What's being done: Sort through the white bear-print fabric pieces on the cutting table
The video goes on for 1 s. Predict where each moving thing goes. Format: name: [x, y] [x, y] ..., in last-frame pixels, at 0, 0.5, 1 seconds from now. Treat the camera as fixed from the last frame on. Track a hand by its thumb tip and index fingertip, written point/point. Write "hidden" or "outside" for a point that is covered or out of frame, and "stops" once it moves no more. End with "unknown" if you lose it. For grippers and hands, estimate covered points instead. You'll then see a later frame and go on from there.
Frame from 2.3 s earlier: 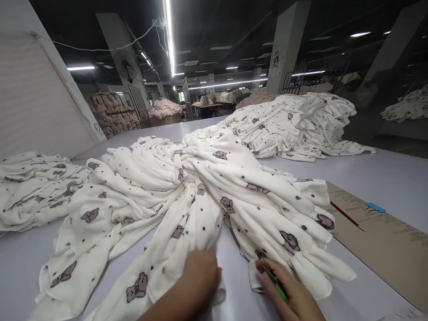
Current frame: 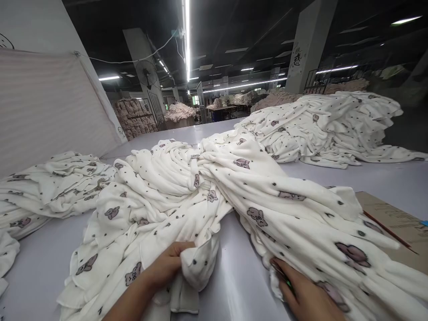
green thread snips: [284, 279] [236, 263] [298, 284]
left hand: [197, 262]/[199, 264] [196, 260]/[198, 258] [204, 278]/[207, 272]
right hand: [281, 280]/[268, 263] [233, 262]/[226, 257] [284, 271]/[278, 260]

